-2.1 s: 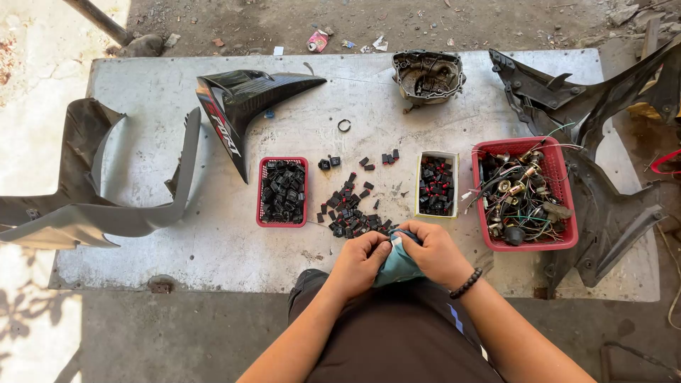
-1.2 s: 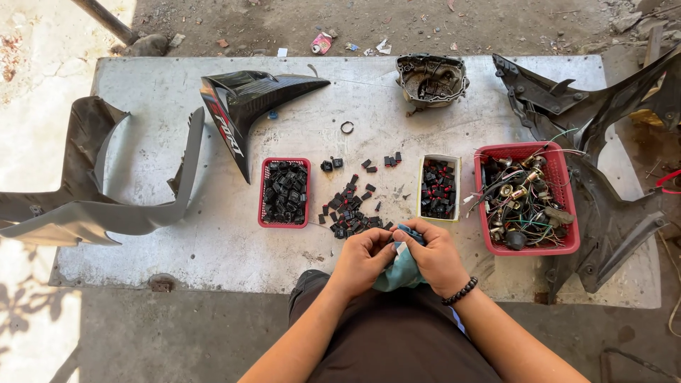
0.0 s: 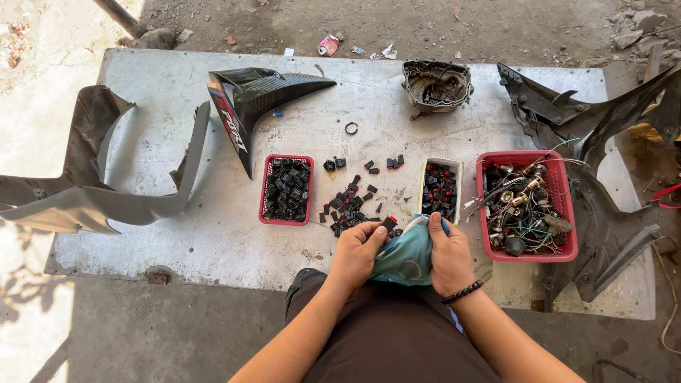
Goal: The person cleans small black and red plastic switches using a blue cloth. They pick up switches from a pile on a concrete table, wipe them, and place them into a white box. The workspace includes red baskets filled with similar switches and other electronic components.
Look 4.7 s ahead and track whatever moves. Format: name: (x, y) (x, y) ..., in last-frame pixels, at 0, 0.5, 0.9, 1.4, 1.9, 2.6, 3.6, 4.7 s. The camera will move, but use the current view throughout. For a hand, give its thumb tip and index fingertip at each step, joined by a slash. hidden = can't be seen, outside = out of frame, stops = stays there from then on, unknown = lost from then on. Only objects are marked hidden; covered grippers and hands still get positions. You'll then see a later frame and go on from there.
blue cloth: (405, 256) (400, 270) (401, 261) (398, 267) (403, 283) (402, 265) (401, 271) (417, 273)
black switch with red button: (388, 224) (389, 239) (381, 234) (390, 232) (398, 245) (406, 217) hidden hidden
black switch with red button: (367, 197) (367, 197) (367, 197) (367, 197) (367, 197) (367, 197) (376, 227) (398, 261)
left hand: (380, 228)/(391, 231) (384, 226)/(390, 258) (371, 223)/(392, 247) (381, 227)/(391, 251) (397, 259)/(394, 259) (402, 223)/(401, 225) (376, 228)/(372, 226) (402, 259)/(408, 256)
right hand: (436, 212)/(425, 230) (390, 243)/(393, 228) (418, 218)/(402, 221) (401, 229)/(397, 224) (404, 254)/(399, 249) (411, 231)/(408, 225) (382, 227)/(379, 224) (420, 250)/(416, 246)

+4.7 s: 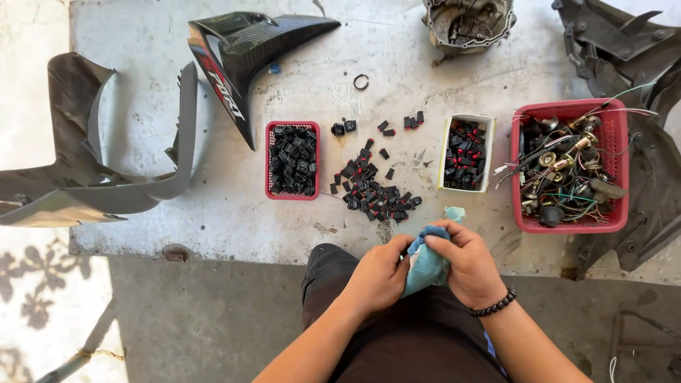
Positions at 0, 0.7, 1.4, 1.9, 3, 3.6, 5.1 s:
blue cloth: (427, 263) (430, 269) (438, 256) (441, 250) (438, 245) stops
black switch with red button: (406, 251) hidden hidden (427, 221) hidden hidden (426, 215)
left hand: (411, 254)/(418, 248) (421, 248)/(431, 253) (433, 229)/(439, 231) (426, 228)/(433, 225) (433, 230)/(439, 222) (434, 229)/(445, 221) (432, 218)/(444, 213)
right hand: (432, 237)/(427, 231) (433, 240)/(418, 232) (442, 216)/(429, 227) (452, 208)/(438, 209) (434, 216)/(428, 210) (448, 221)/(430, 208) (440, 211)/(437, 218)

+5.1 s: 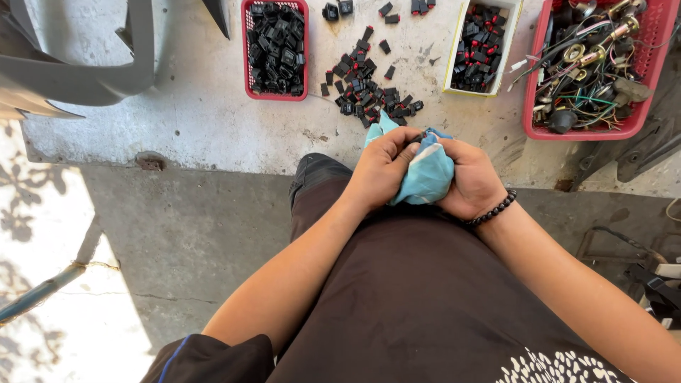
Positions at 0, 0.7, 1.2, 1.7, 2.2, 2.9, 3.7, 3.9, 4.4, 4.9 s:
blue cloth: (425, 172) (424, 175) (427, 175) (423, 150) (408, 136) (394, 139) (390, 142) (389, 142) stops
black switch with red button: (414, 141) (413, 145) (417, 147) (416, 133) (423, 123) (424, 121) (428, 120) (429, 119) (425, 119) (432, 120)
left hand: (420, 145)/(435, 139) (417, 145)/(428, 142) (420, 150)/(431, 145) (416, 137)/(425, 133) (422, 125)/(430, 123) (424, 123)/(431, 122) (427, 123)/(433, 121) (429, 120)/(434, 120) (425, 121)/(430, 119) (431, 121)/(436, 120)
right hand: (430, 136)/(426, 144) (425, 138)/(414, 136) (433, 140)/(421, 141) (426, 117)/(417, 114) (431, 117)/(426, 114) (431, 121)/(426, 117) (438, 121)/(428, 120) (441, 121)/(429, 119) (436, 125)/(430, 119) (441, 124)/(437, 121)

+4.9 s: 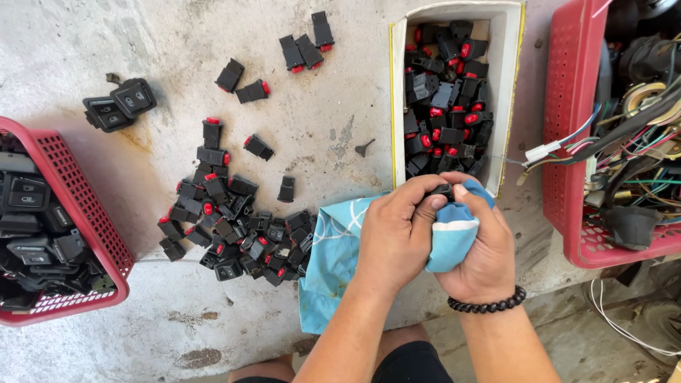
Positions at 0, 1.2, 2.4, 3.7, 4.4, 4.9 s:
blue cloth: (346, 250) (366, 233) (436, 238) (389, 246) stops
black switch with red button: hidden hidden (435, 188) (496, 159) (509, 154) (512, 157)
left hand: (439, 195)/(450, 190) (349, 195)/(335, 176) (417, 184)/(417, 192) (481, 148)/(492, 179) (480, 147)/(495, 175) (498, 144)/(510, 164)
right hand: (459, 187)/(445, 175) (363, 174)/(360, 172) (468, 181)/(454, 175) (528, 152)/(510, 153) (563, 136)/(529, 144) (559, 130)/(546, 142)

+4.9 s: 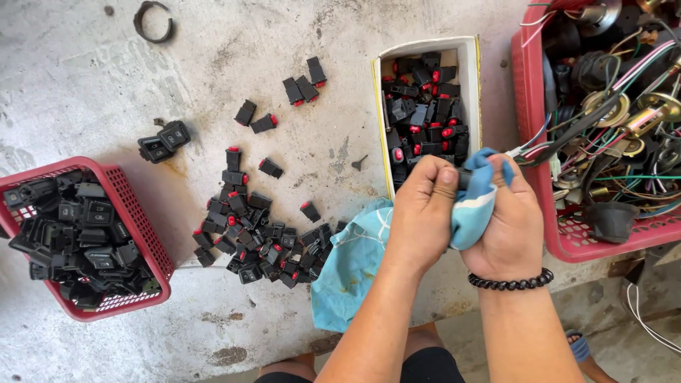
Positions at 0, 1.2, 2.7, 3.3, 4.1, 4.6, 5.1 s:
blue cloth: (367, 255) (367, 252) (363, 236) (399, 232) (373, 252) stops
black switch with red button: (310, 212) (310, 212) (325, 210) (370, 194) (444, 173) (443, 177) (448, 178)
left hand: (450, 168)/(462, 184) (429, 173)/(425, 183) (330, 216)/(327, 198) (382, 199)/(387, 176) (448, 179)/(453, 167) (450, 184)/(461, 170) (452, 181)/(462, 167)
right hand: (498, 155)/(489, 165) (441, 187)/(436, 184) (346, 201)/(344, 202) (396, 185)/(391, 179) (468, 171)/(460, 172) (472, 170)/(466, 176) (479, 166)/(473, 170)

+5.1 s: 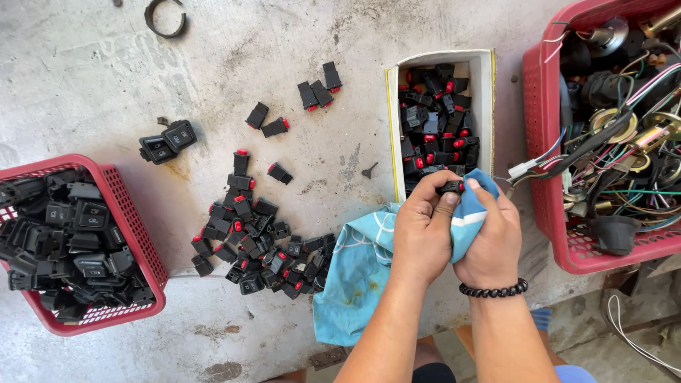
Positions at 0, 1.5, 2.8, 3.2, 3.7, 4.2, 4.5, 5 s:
blue cloth: (372, 261) (384, 231) (370, 223) (347, 267) (346, 264) (343, 266) stops
black switch with red button: (451, 188) (424, 144) stops
black switch with red button: hidden hidden (347, 171) (390, 176) hidden hidden hidden hidden
left hand: (452, 191)/(463, 178) (383, 199)/(344, 173) (352, 188)/(352, 184) (394, 188)/(397, 174) (433, 202)/(434, 179) (416, 194)/(435, 185) (413, 187)/(430, 181) (402, 191)/(424, 182)
right hand: (479, 178)/(473, 181) (412, 172)/(404, 171) (381, 166)/(374, 161) (432, 182)/(423, 176) (446, 179)/(441, 172) (442, 176)/(439, 173) (438, 169)/(434, 167) (424, 175)/(423, 171)

